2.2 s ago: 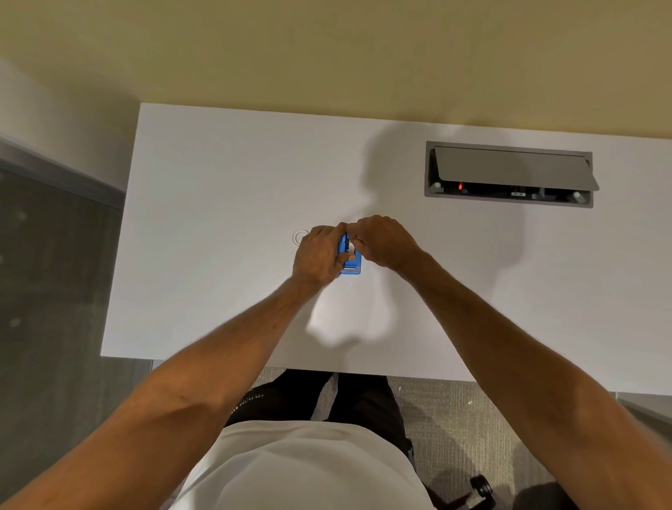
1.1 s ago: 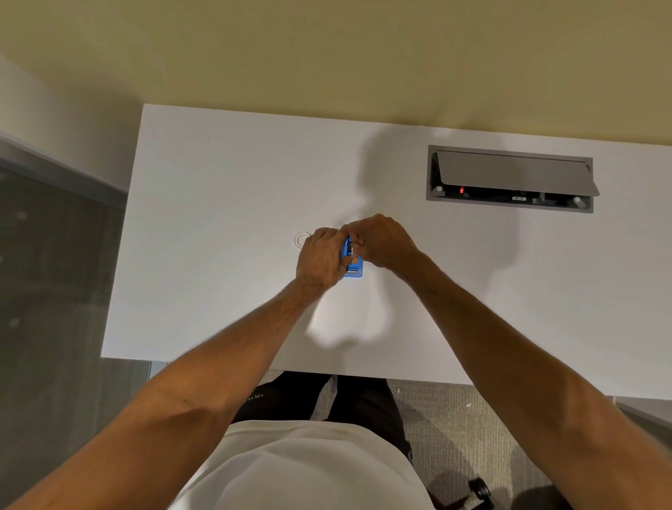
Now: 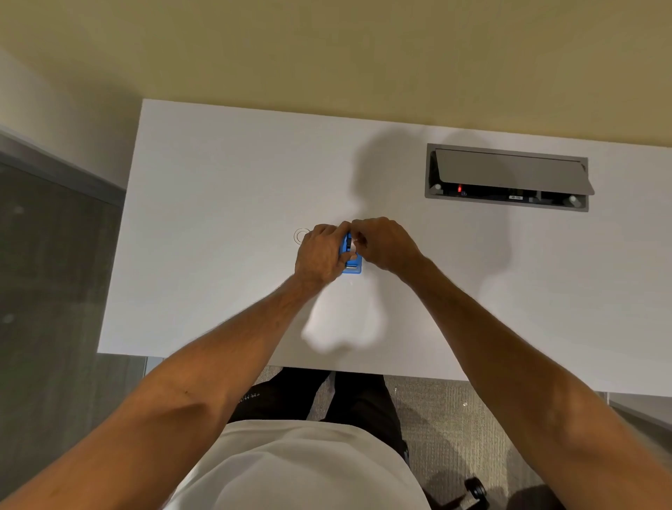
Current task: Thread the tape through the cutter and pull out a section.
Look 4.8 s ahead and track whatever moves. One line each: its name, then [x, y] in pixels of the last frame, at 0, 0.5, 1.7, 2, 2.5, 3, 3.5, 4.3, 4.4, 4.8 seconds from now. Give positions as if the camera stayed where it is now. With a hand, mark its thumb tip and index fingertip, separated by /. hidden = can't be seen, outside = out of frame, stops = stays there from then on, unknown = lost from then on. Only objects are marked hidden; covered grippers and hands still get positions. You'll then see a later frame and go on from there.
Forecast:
left hand: [357, 253]/[345, 232] [355, 252]/[344, 232] [356, 252]/[347, 234] [358, 252]/[346, 237] [357, 253]/[351, 231] [355, 255]/[351, 231] [341, 257]/[350, 233] [348, 246]/[354, 236] [347, 246]/[352, 236] [343, 256]/[348, 229]
right hand: [357, 234]/[360, 237] [351, 237]/[354, 231] [354, 244]/[357, 238] [356, 244]/[357, 233] [358, 241]/[364, 236] [359, 236]/[364, 231] [364, 237]/[365, 239] [356, 235]/[348, 257] [355, 237]/[349, 255] [349, 249]/[347, 255]

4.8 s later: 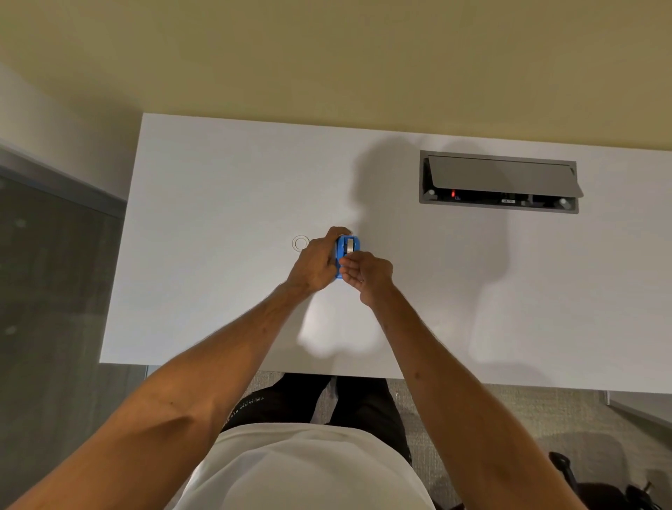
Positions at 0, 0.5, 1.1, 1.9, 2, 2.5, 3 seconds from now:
left hand: [340, 261]/[345, 236] [347, 275]/[342, 235] [350, 275]/[342, 235] [343, 277]/[341, 234] [344, 277]/[341, 235] [340, 276]/[340, 234] [331, 280]/[330, 237]
right hand: [347, 255]/[344, 261] [345, 265]/[346, 268] [348, 276]/[346, 280] [348, 282]/[344, 285] [348, 281]/[345, 284] [347, 277]/[343, 282] [351, 284]/[349, 289]

